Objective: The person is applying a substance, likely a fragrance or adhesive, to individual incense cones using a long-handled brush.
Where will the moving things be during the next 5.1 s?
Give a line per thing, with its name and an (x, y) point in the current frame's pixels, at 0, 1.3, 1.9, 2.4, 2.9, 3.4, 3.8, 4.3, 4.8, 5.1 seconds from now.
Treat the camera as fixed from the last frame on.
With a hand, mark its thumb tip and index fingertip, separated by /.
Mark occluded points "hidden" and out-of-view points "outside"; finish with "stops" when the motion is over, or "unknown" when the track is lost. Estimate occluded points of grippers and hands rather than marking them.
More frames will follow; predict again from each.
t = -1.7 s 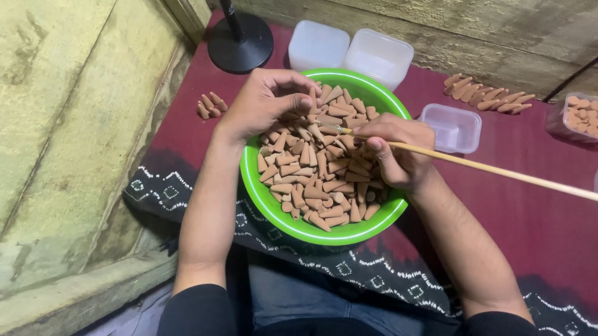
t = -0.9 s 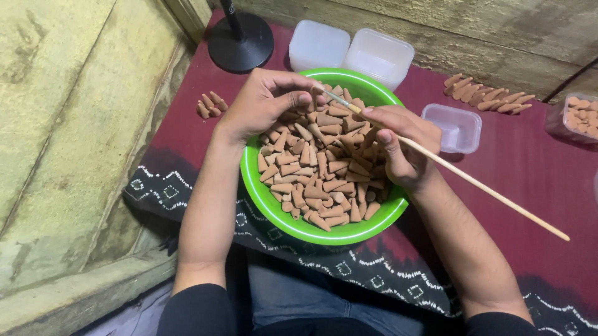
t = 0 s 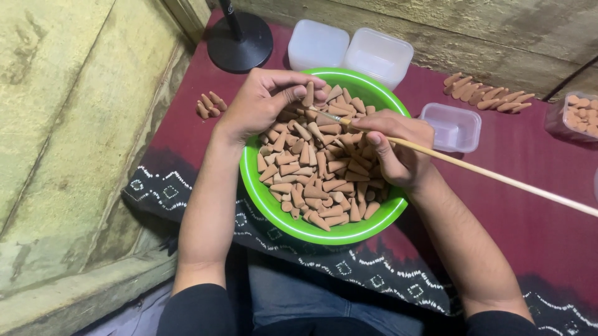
long wooden-handled brush: (453, 161) (443, 168) (421, 167) (437, 172) (430, 172) (444, 173) (439, 175) (429, 178) (424, 180) (424, 178)
left hand: (309, 87)/(323, 82) (319, 109)/(316, 90) (316, 103)/(310, 89) (317, 101)/(310, 89) (315, 103)/(309, 89) (321, 103)/(315, 93) (317, 98)/(313, 87) (315, 96)/(314, 82) (315, 93)/(317, 78) (315, 92)/(318, 78)
right hand: (373, 129)/(353, 124) (381, 136)/(359, 120) (368, 136)/(356, 117) (367, 136)/(352, 124) (367, 140)/(351, 124) (358, 138)/(342, 133) (368, 133)/(351, 122) (360, 135)/(344, 123) (355, 134)/(339, 123) (355, 132)/(340, 122)

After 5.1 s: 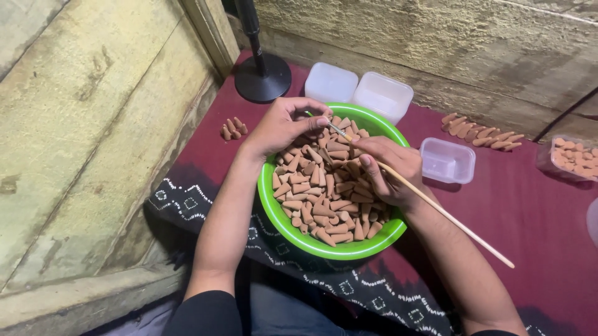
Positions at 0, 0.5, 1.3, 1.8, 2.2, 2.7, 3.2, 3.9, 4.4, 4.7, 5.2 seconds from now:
long wooden-handled brush: (420, 194) (417, 192) (412, 195) (426, 196) (416, 196) (424, 197) (423, 196) (428, 196) (436, 198) (435, 192) (432, 194)
right hand: (362, 153)/(350, 144) (358, 152)/(347, 143) (356, 152)/(346, 143) (360, 156)/(349, 153) (362, 154)/(350, 145) (361, 154)/(351, 151) (361, 153)/(352, 150) (364, 153)/(356, 147) (375, 153)/(363, 147) (365, 151)/(355, 150) (367, 151)/(358, 149)

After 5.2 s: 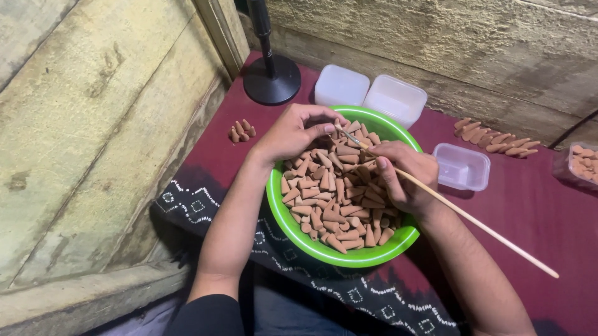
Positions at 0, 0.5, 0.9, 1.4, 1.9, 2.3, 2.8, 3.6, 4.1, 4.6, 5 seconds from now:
long wooden-handled brush: (448, 203) (456, 205) (461, 198) (455, 201) (451, 204) (473, 200) (453, 202) (469, 195) (470, 198) (470, 200) (467, 208)
left hand: (337, 126)/(349, 116) (337, 130)/(347, 120) (338, 129)/(349, 120) (339, 129)/(349, 120) (341, 133)/(349, 121) (343, 137)/(346, 126) (341, 129)/(349, 119) (337, 133)/(349, 125) (341, 134)/(348, 123) (346, 143)/(343, 132) (347, 144)/(343, 132)
right hand: (380, 156)/(370, 153) (391, 157)/(379, 152) (380, 155)/(372, 160) (381, 155)/(373, 155) (381, 158)/(371, 155) (386, 158)/(375, 163) (385, 157)/(374, 152) (380, 155)/(371, 162) (387, 154)/(378, 158) (390, 161)/(378, 159) (393, 163)/(381, 158)

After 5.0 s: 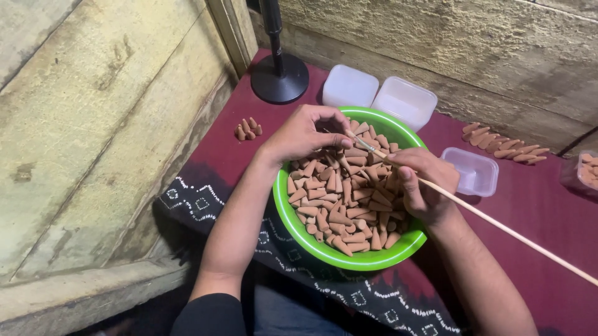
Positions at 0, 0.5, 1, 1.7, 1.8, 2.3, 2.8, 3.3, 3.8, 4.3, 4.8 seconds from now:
long wooden-handled brush: (477, 214) (480, 202) (456, 214) (433, 216) (445, 219) (436, 215) (447, 218) (449, 219) (440, 219) (438, 213) (434, 210)
brown incense cone: (349, 138) (348, 135) (348, 135) (347, 132) (347, 132) (347, 132) (348, 133) (348, 135) (348, 128) (347, 128) (340, 128)
left hand: (356, 145)/(352, 133) (353, 137)/(357, 127) (352, 137)/(359, 126) (351, 134)/(359, 123) (349, 132)/(359, 123) (350, 131)/(359, 123) (351, 132)/(359, 122) (354, 138)/(355, 128) (353, 131)/(357, 121) (352, 135)/(356, 124) (351, 136)/(355, 122)
right hand: (403, 166)/(390, 160) (405, 166)/(390, 165) (380, 160)/(378, 155) (372, 161)/(370, 162) (374, 159)/(371, 167) (377, 157)/(372, 153) (389, 159)/(380, 158) (375, 161)/(368, 163) (378, 158)/(371, 154) (375, 158)/(373, 154) (370, 159)/(368, 155)

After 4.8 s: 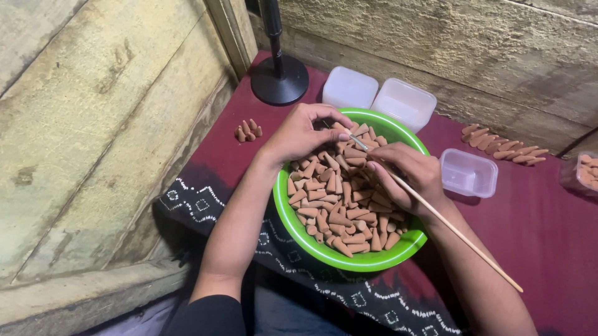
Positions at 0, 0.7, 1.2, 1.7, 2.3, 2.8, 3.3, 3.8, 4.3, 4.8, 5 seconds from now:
long wooden-handled brush: (434, 212) (448, 214) (465, 209) (464, 209) (464, 213) (465, 213) (469, 214) (469, 212) stops
brown incense cone: (340, 130) (342, 139) (340, 139) (343, 138) (344, 129) (275, 105) (247, 135) (250, 139) hidden hidden hidden
left hand: (351, 138)/(354, 124) (352, 136)/(356, 123) (348, 140)/(356, 121) (347, 136)/(357, 123) (345, 129)/(354, 120) (274, 106)/(280, 98) (243, 126)/(251, 128) (245, 133)/(256, 139) (257, 134)/(256, 142) stops
right hand: (370, 161)/(367, 157) (371, 162)/(369, 162) (375, 160)/(370, 173) (389, 156)/(376, 164) (389, 160)/(382, 161) (386, 162)/(385, 163) stops

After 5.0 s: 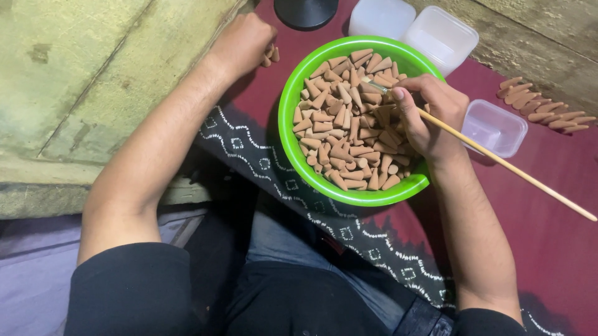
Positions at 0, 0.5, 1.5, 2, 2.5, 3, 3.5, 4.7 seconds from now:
long wooden-handled brush: (479, 147) (480, 148) (444, 117) (403, 130) (425, 130) stops
left hand: (272, 56)/(268, 62) (290, 33)/(284, 36) (359, 65)/(365, 62) (362, 77)/(347, 77) (373, 126)/(386, 90) (349, 109)/(353, 100) (341, 97)/(355, 85) (328, 68)/(334, 65)
right hand: (398, 88)/(397, 92) (408, 84)/(405, 88) (432, 59)/(431, 52) (400, 88)/(394, 74) (418, 100)/(406, 94) (418, 95)/(409, 75) (369, 102)/(354, 70) (363, 68)/(367, 59)

